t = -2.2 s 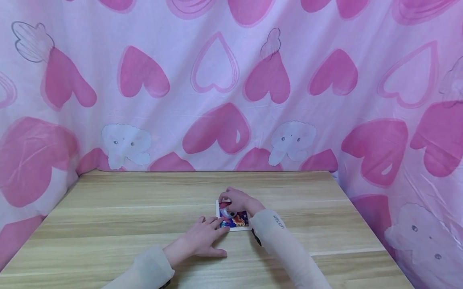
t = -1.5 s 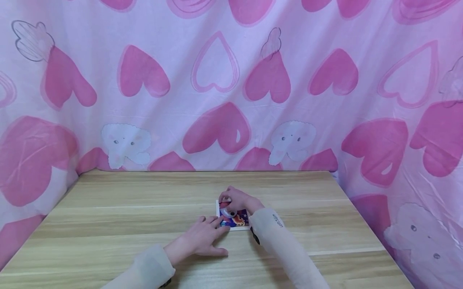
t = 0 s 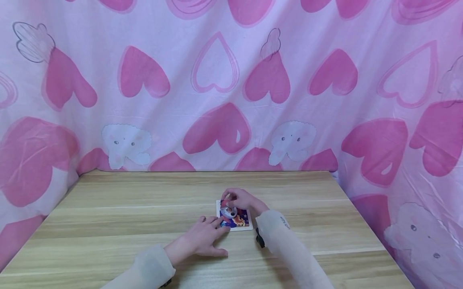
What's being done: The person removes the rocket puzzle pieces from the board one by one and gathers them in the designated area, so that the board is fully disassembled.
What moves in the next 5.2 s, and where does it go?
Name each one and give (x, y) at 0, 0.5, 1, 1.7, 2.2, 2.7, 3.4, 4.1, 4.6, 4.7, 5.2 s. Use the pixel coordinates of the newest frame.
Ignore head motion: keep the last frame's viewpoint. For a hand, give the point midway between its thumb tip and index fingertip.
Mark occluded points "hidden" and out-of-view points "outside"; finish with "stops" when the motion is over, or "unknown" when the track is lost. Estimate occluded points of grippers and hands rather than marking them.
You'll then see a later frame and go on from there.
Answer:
red and white corner puzzle piece: (225, 203) (229, 201) (240, 202) (255, 204) stops
right hand: (225, 203) (230, 200) (240, 202) (255, 203) (258, 203) (260, 203) (253, 203) (234, 206) stops

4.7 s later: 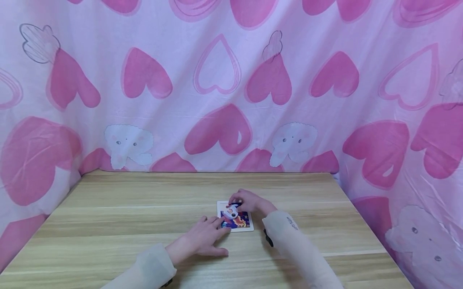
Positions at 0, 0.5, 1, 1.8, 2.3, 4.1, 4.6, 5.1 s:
purple, red and white edge puzzle piece: (234, 206) (234, 206) (234, 206) (235, 205) (237, 204) (273, 206) stops
right hand: (233, 209) (233, 209) (234, 209) (236, 205) (239, 203) (277, 203) stops

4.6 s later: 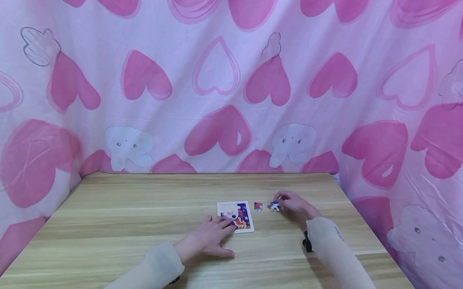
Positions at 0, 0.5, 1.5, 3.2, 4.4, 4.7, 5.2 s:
right hand: (279, 204) (279, 204) (250, 209) (240, 211) (243, 207) (244, 206) (251, 203)

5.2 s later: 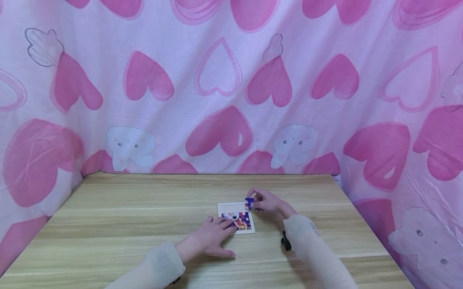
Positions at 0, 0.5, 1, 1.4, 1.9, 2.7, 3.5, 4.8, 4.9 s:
dark blue corner puzzle piece: (250, 202) (262, 202) (276, 203) (286, 206) (291, 207) (290, 208) hidden hidden hidden
right hand: (252, 204) (265, 204) (279, 204) (290, 206) (295, 207) (295, 206) (280, 202) (263, 202) (258, 202)

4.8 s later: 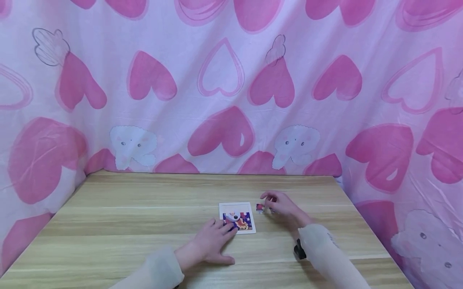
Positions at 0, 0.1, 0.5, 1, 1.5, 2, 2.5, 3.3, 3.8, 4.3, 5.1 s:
white and purple edge puzzle piece: (228, 217) (228, 217) (228, 217) (228, 217) (228, 217) (229, 216) (229, 216) (231, 213) (246, 214) (260, 220) (265, 224)
right hand: (264, 202) (259, 202) (242, 207) (234, 213) (233, 215) (233, 214) (233, 214) (236, 211) (251, 213) (265, 219) (271, 223)

